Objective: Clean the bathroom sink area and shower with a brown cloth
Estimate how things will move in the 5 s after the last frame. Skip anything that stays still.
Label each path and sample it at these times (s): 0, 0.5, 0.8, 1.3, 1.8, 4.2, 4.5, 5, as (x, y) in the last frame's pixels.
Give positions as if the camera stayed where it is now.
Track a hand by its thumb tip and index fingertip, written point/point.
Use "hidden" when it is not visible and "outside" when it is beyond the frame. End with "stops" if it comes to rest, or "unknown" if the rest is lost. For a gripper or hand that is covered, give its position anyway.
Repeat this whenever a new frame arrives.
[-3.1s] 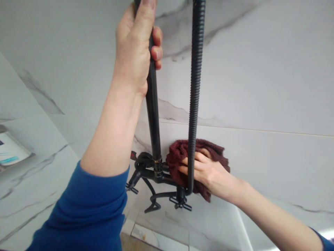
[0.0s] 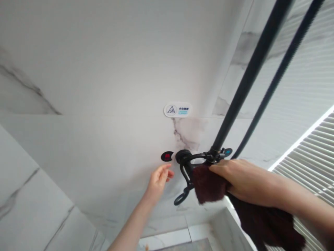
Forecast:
dark brown cloth: (240, 202) (194, 169) (201, 175) (219, 220) (233, 187) (167, 239) (125, 153) (149, 202)
left hand: (172, 167)/(174, 165) (189, 179)/(188, 177) (189, 181)/(191, 183) (193, 186)/(193, 186) (194, 192)/(193, 194) unknown
right hand: (227, 177)/(214, 179) (181, 160)/(181, 160) (199, 164)/(192, 162) (219, 205)/(215, 192) (241, 183)/(228, 168) (170, 235)/(156, 222) (124, 165)/(110, 156) (145, 206)/(138, 207)

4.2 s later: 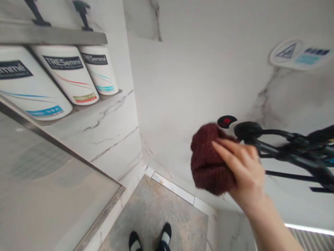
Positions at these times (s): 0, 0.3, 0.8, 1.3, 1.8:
dark brown cloth: (213, 160) (195, 91) (181, 153) (175, 152) (170, 152)
right hand: (215, 162)/(210, 145) (187, 103)/(181, 90) (177, 153)/(171, 150) unknown

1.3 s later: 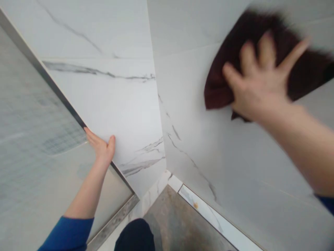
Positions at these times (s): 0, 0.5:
dark brown cloth: (229, 100) (214, 111)
left hand: (116, 138)/(88, 132) (105, 141)/(84, 131)

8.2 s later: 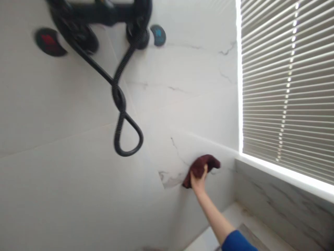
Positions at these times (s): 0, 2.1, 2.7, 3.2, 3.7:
dark brown cloth: hidden outside (329, 198) outside (292, 177)

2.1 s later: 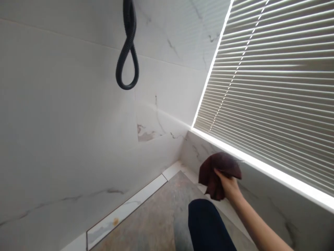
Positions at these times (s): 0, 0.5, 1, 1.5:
dark brown cloth: (218, 173) (219, 147) (232, 155) (209, 139)
right hand: (215, 168)/(217, 165) (216, 148)/(210, 141) (231, 156)/(225, 147) (204, 139)/(203, 134)

